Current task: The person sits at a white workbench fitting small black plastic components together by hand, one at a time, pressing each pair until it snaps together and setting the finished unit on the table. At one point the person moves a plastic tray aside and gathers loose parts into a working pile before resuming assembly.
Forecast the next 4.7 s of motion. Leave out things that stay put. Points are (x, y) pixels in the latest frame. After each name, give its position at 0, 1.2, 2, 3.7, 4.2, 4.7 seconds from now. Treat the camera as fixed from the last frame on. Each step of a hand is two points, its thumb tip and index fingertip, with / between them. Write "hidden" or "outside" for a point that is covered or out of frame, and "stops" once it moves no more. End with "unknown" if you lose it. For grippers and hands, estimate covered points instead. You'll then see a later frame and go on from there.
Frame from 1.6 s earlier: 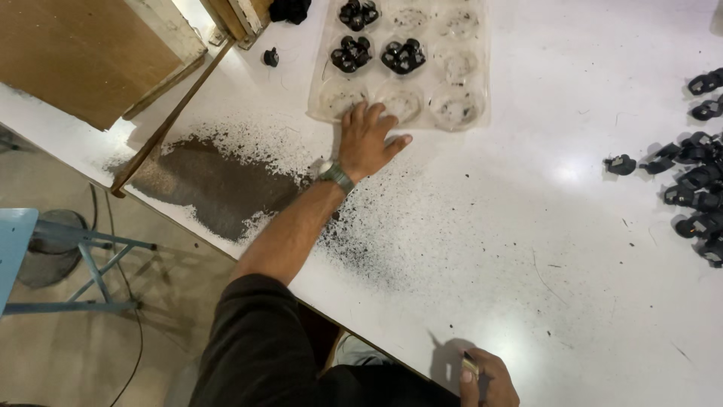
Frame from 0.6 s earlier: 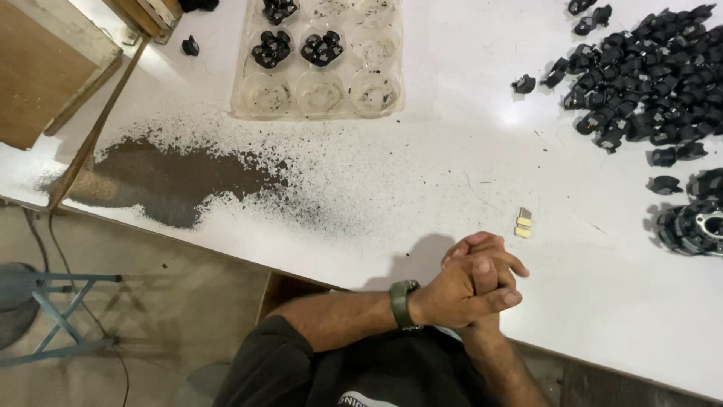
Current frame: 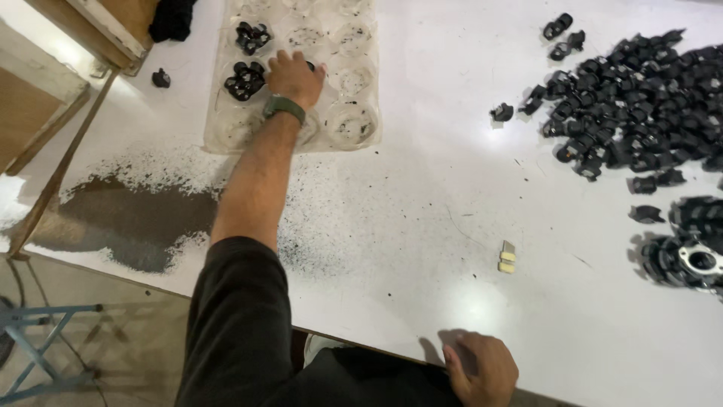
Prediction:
bunch of black plastic parts: (307, 68) (300, 57) (396, 211) (431, 256) stops
bunch of black plastic parts: (245, 80) (245, 80) (245, 80) hidden hidden (303, 118)
left hand: (332, 58)/(302, 46) (326, 59)/(300, 48) (401, 209)/(405, 193) unknown
right hand: (447, 346)/(463, 341) (451, 350)/(457, 337) (436, 348)/(452, 344) (456, 367)/(465, 352) (452, 359)/(465, 346) (451, 352)/(464, 338)

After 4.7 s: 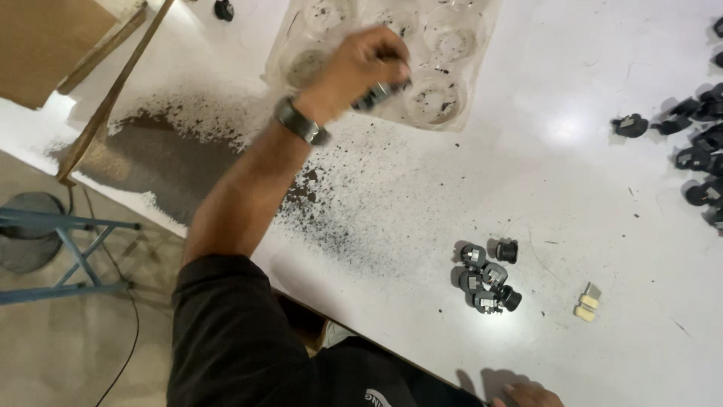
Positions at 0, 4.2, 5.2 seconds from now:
right hand: (484, 386)/(501, 373) (491, 384)/(508, 377) (502, 381)/(520, 375)

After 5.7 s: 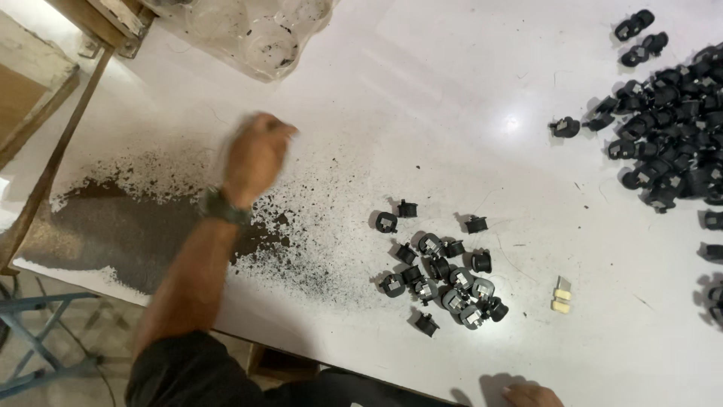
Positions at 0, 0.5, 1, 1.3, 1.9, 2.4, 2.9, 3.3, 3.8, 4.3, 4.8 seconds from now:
clear plastic tray: (243, 23) (255, 9) (582, 276) outside outside outside outside stops
small blade with taped handle: (561, 295) (561, 295) (561, 295) (561, 295) (561, 295) (561, 295) (561, 295) (562, 305) (547, 372) (475, 370) (473, 374)
black plastic bobbin: (426, 323) (426, 323) (426, 323) (426, 323) (426, 323) (426, 323) (426, 323) (426, 323) (436, 369) (453, 391) (455, 393)
left hand: (285, 136)/(295, 126) (294, 61)/(289, 62) (459, 329)/(475, 312) outside outside outside outside outside/(423, 396) outside/(464, 405) outside outside
right hand: (495, 390)/(511, 381) outside outside outside outside outside outside (583, 368)/(606, 370) outside outside outside

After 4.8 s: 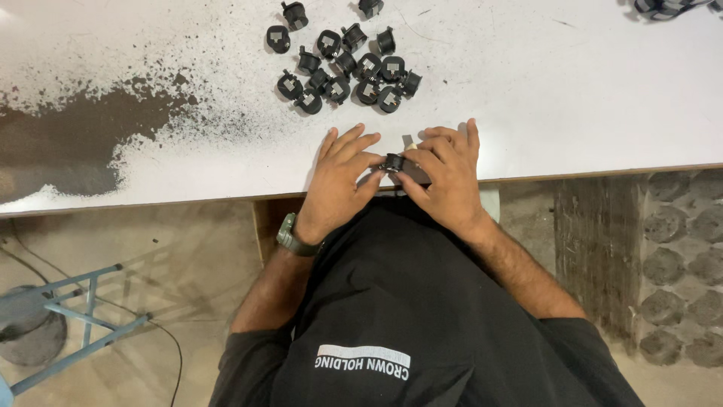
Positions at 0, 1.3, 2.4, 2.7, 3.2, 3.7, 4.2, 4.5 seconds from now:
small blade with taped handle: (409, 145) (424, 147) (442, 164) (422, 181) (417, 179) stops
black plastic bobbin: (393, 163) (404, 156) stops
left hand: (379, 175)/(381, 160) (390, 171)/(390, 162) (393, 168)/(390, 160) (393, 169)/(390, 160) (392, 171)/(393, 164) (390, 164)/(389, 160) (396, 165)/(396, 163) (393, 161)/(390, 159)
right hand: (401, 178)/(405, 156) (405, 172)/(419, 156) (438, 168)/(447, 159) (417, 180)/(421, 173) stops

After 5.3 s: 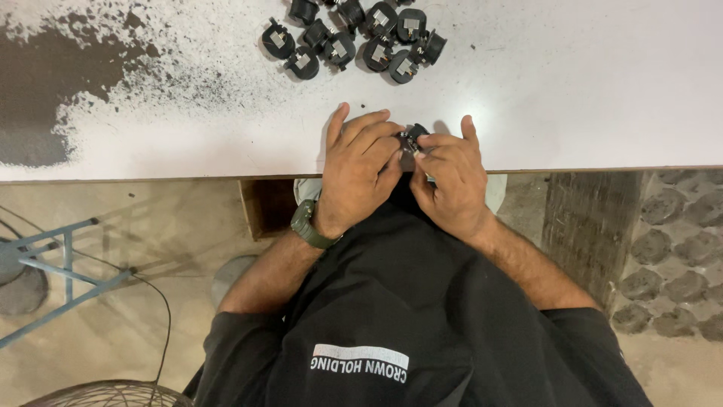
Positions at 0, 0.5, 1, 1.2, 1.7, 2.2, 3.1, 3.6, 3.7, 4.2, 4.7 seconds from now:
small blade with taped handle: (423, 165) (438, 119) (436, 124) (429, 126) (439, 153) (424, 165) (466, 125) (453, 111) (448, 110) (458, 133) (443, 138)
black plastic bobbin: (415, 137) (414, 136) (412, 142) (414, 146) (417, 145) (416, 148) (547, 60) stops
black plastic bobbin: (403, 68) (403, 68) (403, 68) (403, 68) (403, 68) (403, 68) (411, 70) (410, 135) (418, 137) (428, 148) (418, 158)
black plastic bobbin: (377, 55) (377, 55) (377, 55) (377, 55) (377, 55) (377, 55) (404, 89) (420, 110) (430, 107) stops
left hand: (397, 154)/(398, 147) (396, 148)/(394, 131) (397, 158)/(402, 147) (399, 154)/(402, 143) (398, 153)/(392, 151) (402, 159)/(395, 155) (417, 102)/(414, 44) (401, 156)/(398, 115) (416, 155)/(396, 118) (425, 165)/(418, 140) (422, 177)/(413, 135)
right hand: (420, 161)/(421, 163) (416, 158)/(430, 129) (414, 160)/(425, 138) (415, 163)/(424, 140) (426, 167)/(432, 154) (419, 174)/(425, 169) (466, 145)/(457, 135) (435, 144)/(438, 123) (432, 138)/(433, 121) (445, 160)/(450, 145) (429, 176)/(432, 150)

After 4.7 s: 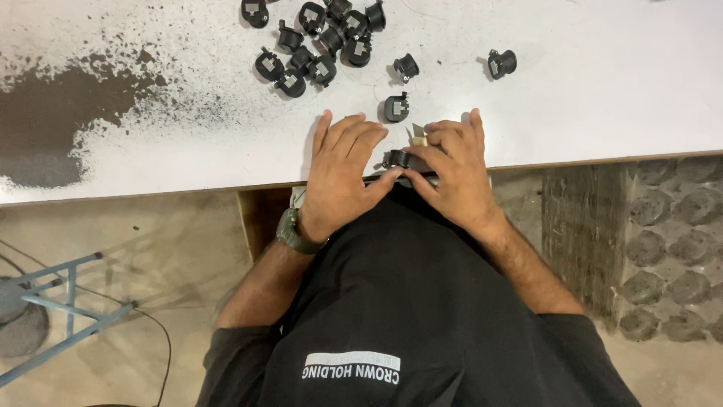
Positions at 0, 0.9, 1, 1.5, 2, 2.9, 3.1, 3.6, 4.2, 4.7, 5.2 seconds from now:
small blade with taped handle: (418, 139) (421, 139) (421, 137) (414, 182) (414, 183) (406, 176) (402, 172) (419, 135) (423, 144) (416, 145) (422, 168)
left hand: (399, 174)/(387, 135) (376, 181)/(376, 174) (377, 184)/(373, 171) (386, 170)/(384, 161) (383, 171)/(384, 170) (386, 166)/(386, 163) (385, 167)/(385, 163) (380, 166)/(392, 135) (386, 172)/(387, 164) (387, 171)/(389, 160) (386, 170)/(380, 165)
right hand: (408, 176)/(408, 150) (398, 171)/(414, 153) (399, 172)/(415, 153) (410, 182)/(413, 172) (405, 180)/(408, 172) (404, 180)/(406, 181) (404, 177)/(403, 178) (405, 173)/(414, 147) (404, 176)/(412, 154) (399, 179)/(408, 158) (413, 178)/(415, 169)

